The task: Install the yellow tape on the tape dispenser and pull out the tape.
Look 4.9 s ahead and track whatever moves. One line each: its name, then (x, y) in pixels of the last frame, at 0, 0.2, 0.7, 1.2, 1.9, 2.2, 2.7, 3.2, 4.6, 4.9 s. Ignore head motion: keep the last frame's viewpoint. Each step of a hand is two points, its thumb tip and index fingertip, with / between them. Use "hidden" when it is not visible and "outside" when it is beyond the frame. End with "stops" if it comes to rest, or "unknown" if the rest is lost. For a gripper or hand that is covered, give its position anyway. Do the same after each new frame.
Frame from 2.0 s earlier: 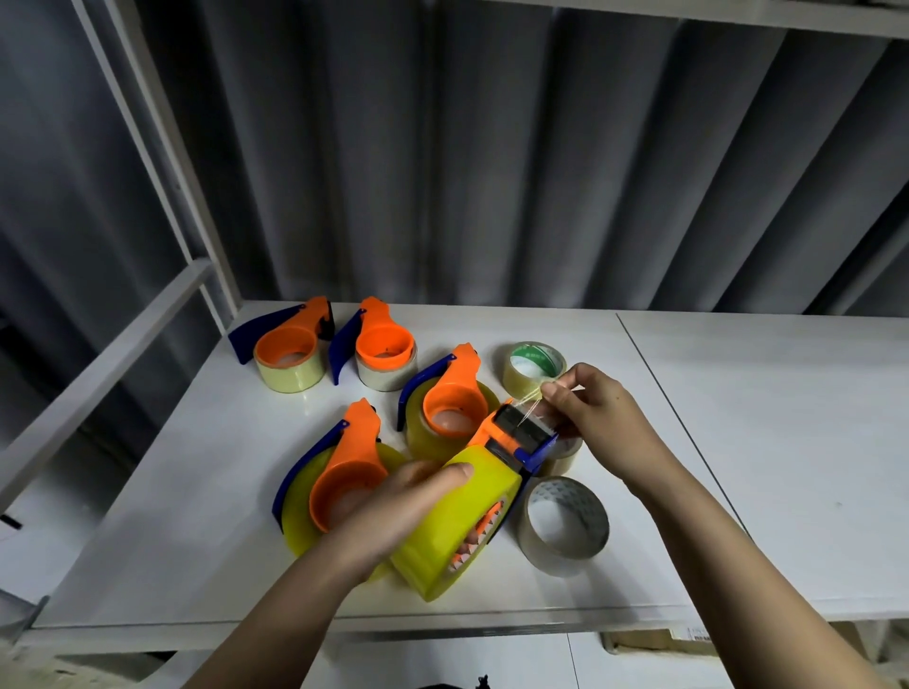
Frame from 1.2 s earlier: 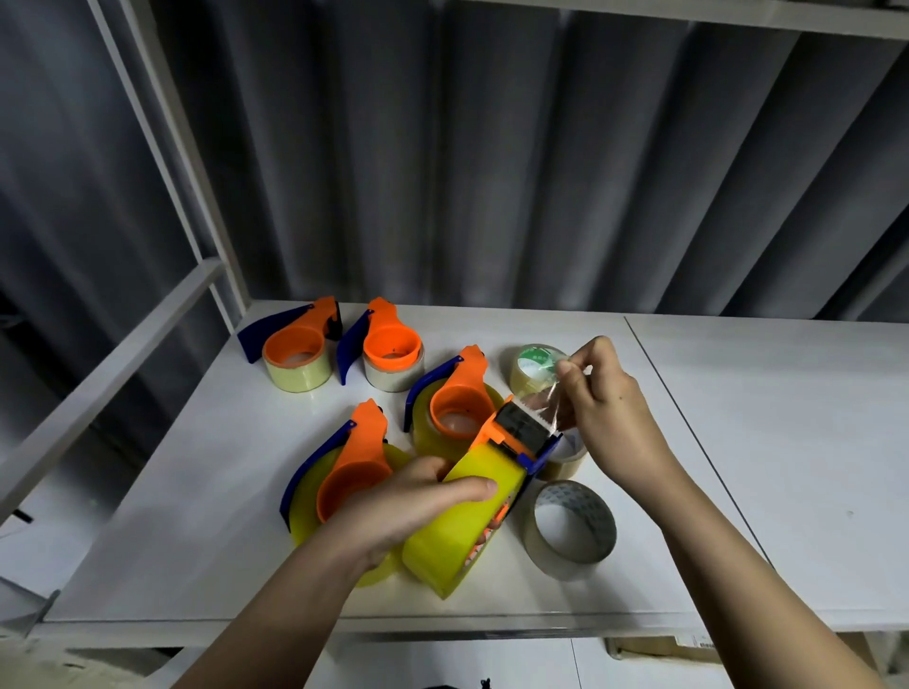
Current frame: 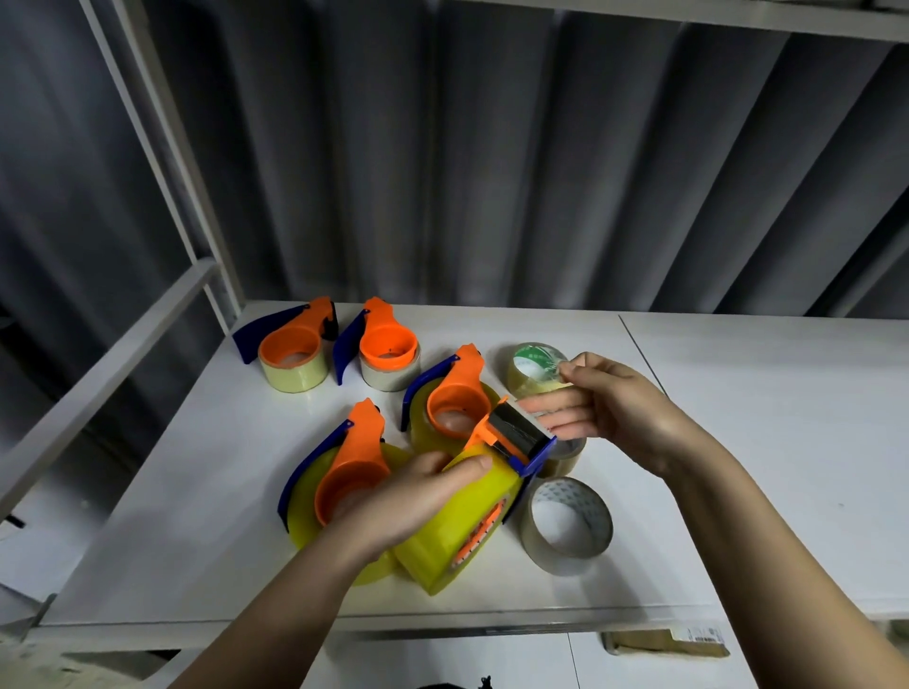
left hand: (493, 443)/(487, 463) (488, 397)/(465, 417) (535, 379)/(533, 394) (528, 368)/(532, 382) (531, 370)/(529, 371) (526, 380)/(529, 376) (528, 373)/(530, 376) (526, 351)/(524, 376) (501, 398)/(515, 376) (495, 401)/(511, 372)
right hand: (555, 361)/(571, 375) (556, 363)/(568, 376) (543, 368)/(529, 381) (557, 365)/(553, 369) (529, 389)/(531, 394) (523, 395)/(523, 403) (531, 386)/(528, 383) (532, 396)/(519, 391) (528, 418)/(516, 408) (536, 427)/(507, 408)

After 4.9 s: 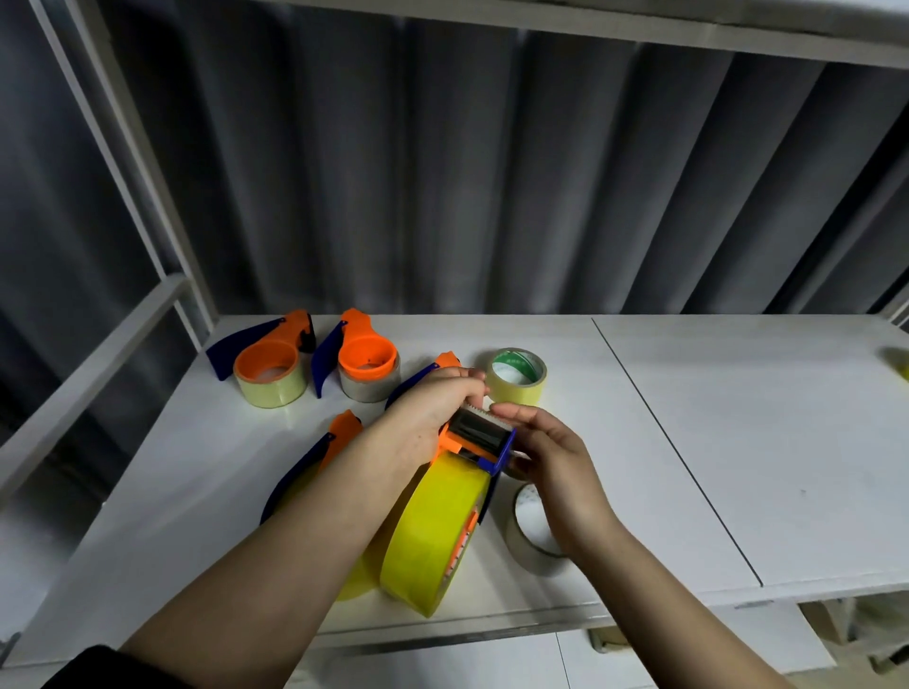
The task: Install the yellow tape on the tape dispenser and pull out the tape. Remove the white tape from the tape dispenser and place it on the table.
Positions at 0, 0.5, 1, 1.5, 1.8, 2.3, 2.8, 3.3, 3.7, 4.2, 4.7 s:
orange tape dispenser with yellow tape: (445, 511) (443, 509) (446, 498) (451, 494) (450, 496) (451, 496) (489, 436) (275, 396) (113, 475) (124, 499) (131, 510)
left hand: (476, 407)/(490, 378) (466, 411)/(476, 396) (436, 377)/(447, 386) (455, 425)/(437, 418) (471, 456)/(438, 446) (465, 492)/(449, 446) (494, 428)/(481, 380) (320, 376)/(312, 345) (230, 441)/(191, 403) (238, 466)/(183, 440) (231, 487)/(182, 449)
right hand: (516, 431)/(487, 413) (487, 483)/(492, 422) (454, 490)/(503, 403) (481, 459)/(508, 403) (488, 452)/(507, 403) (469, 453)/(470, 420) (501, 387)/(479, 353) (329, 333)/(345, 317) (208, 430)/(184, 441) (257, 443)/(246, 433) (245, 445)/(248, 459)

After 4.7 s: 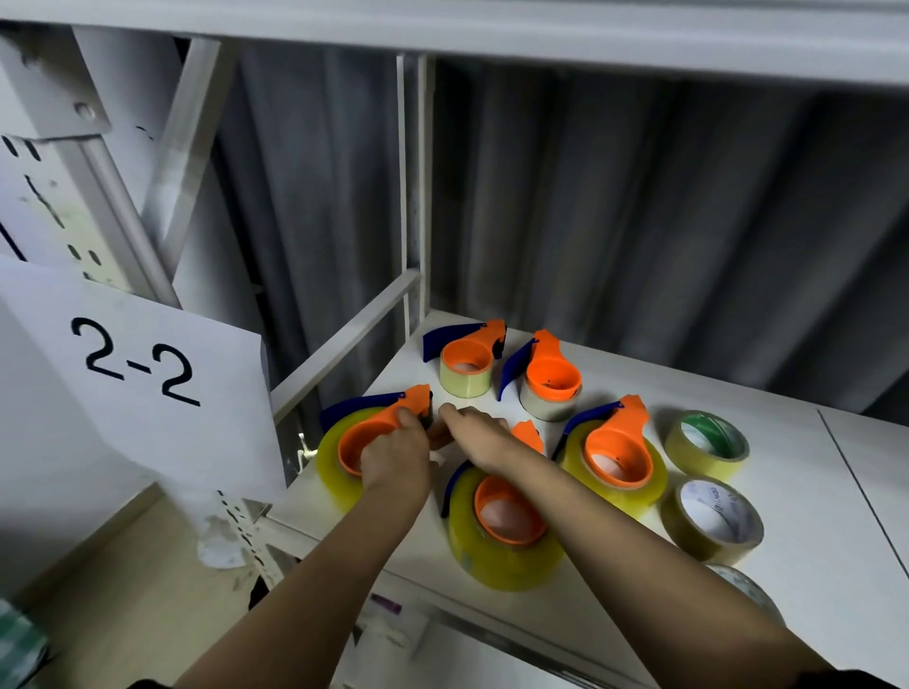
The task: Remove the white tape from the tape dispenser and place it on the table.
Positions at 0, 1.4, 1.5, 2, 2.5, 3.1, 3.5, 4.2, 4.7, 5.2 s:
orange and blue tape dispenser: (547, 369) (547, 333) (563, 326) (585, 365) (594, 386) (622, 377) (667, 389) (620, 344) (565, 364) (549, 385)
white tape roll: (548, 402) (574, 360) (596, 344) (614, 366) (600, 389) (665, 392) (775, 418) (790, 474) (768, 474) (768, 476)
left hand: (424, 450)/(399, 407) (574, 366)/(564, 364) (592, 365)/(579, 365) (610, 381)/(616, 374) (581, 345)/(603, 355) (615, 358)/(637, 364) (663, 359)/(693, 374) (617, 317)/(645, 324) (562, 335)/(580, 347) (550, 362)/(528, 365)
right hand: (448, 420)/(443, 433) (604, 362)/(611, 350) (607, 338)/(619, 335) (609, 361)/(626, 329) (594, 392)/(630, 356) (669, 391)/(709, 357) (758, 403)/(807, 391) (763, 469)/(827, 450) (750, 468)/(803, 447) (739, 470)/(799, 444)

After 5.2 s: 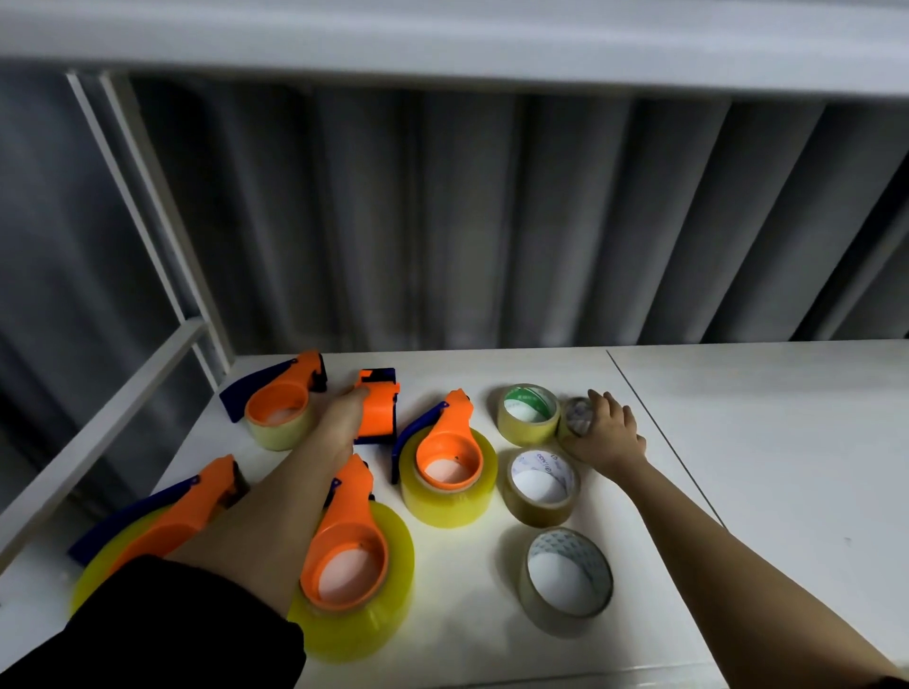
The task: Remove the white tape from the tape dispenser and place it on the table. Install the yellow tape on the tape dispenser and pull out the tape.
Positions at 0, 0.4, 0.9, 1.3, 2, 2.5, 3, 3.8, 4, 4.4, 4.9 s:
left hand: (367, 384)/(350, 391) (367, 387)/(354, 394) (413, 369)/(401, 349) (521, 394)/(509, 364) (779, 416)/(755, 387) (871, 418)/(846, 391) outside outside outside outside outside
right hand: (555, 429)/(593, 389) (568, 419)/(600, 386) (565, 382)/(569, 364) (611, 408)/(618, 383) (861, 423)/(850, 398) outside outside outside outside outside outside

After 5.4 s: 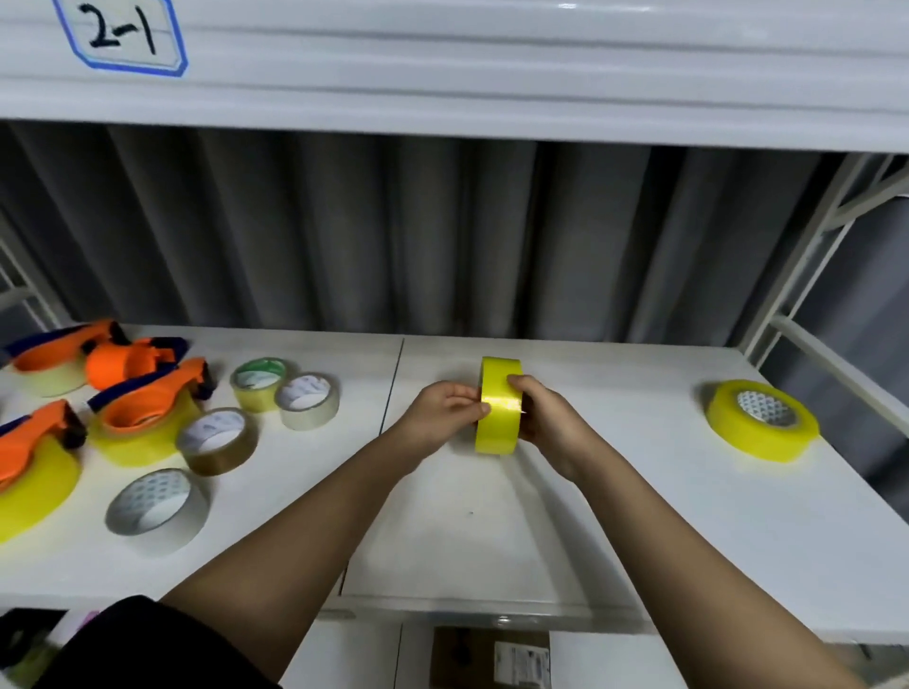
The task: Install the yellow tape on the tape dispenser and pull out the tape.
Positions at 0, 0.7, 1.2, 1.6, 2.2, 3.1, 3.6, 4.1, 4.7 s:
orange and blue tape dispenser: (125, 362) (125, 362) (125, 362) (132, 365) (135, 367) (101, 327) (98, 342) (95, 352) (65, 338)
yellow tape roll: (500, 405) (325, 377) (195, 360) (176, 362) (153, 350) (95, 340) (75, 340) (66, 351) (19, 343)
left hand: (485, 407)/(481, 397) (274, 381)/(284, 382) (130, 355)/(134, 367) (91, 362)/(83, 359) (93, 338)/(102, 340) (26, 325)/(61, 309) (26, 321)/(69, 319) (29, 313)/(87, 319) outside/(12, 320)
right hand: (506, 381)/(490, 393) (325, 352)/(323, 358) (188, 334)/(200, 345) (157, 325)/(189, 343) (147, 322)/(167, 331) (114, 301)/(100, 319) (55, 301)/(115, 304) (50, 306)/(120, 300) (1, 336)/(88, 315)

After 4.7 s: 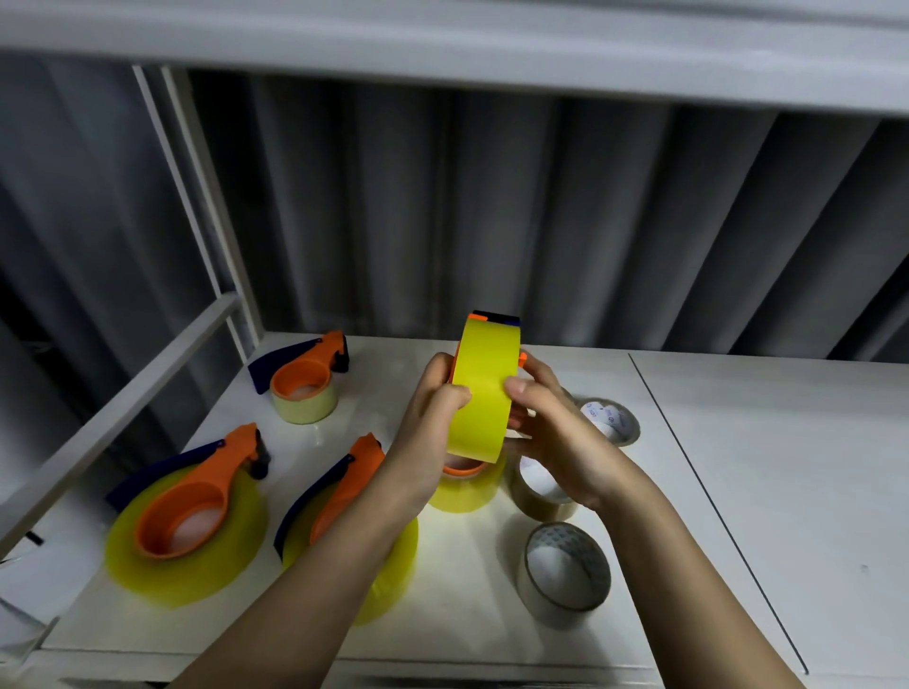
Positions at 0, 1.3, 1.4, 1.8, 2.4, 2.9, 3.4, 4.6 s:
orange and blue tape dispenser: (480, 376) (493, 344) (493, 344) (513, 345) (528, 363) (480, 323) (487, 330) (511, 333)
yellow tape roll: (483, 389) (510, 372) (507, 369) (502, 362) (494, 366) (492, 354) (499, 369) (511, 363)
left hand: (469, 385)/(487, 363) (503, 372)/(516, 355) (499, 367)/(520, 346) (493, 353)/(519, 324) (475, 351)/(503, 331) (478, 363)/(488, 355) (445, 342)/(487, 361) (494, 354)/(491, 358)
right hand: (497, 386)/(494, 348) (518, 389)/(524, 317) (512, 396)/(531, 308) (488, 417)/(547, 293) (472, 439)/(529, 305) (498, 386)/(525, 316) (510, 400)/(521, 301) (490, 411)/(536, 301)

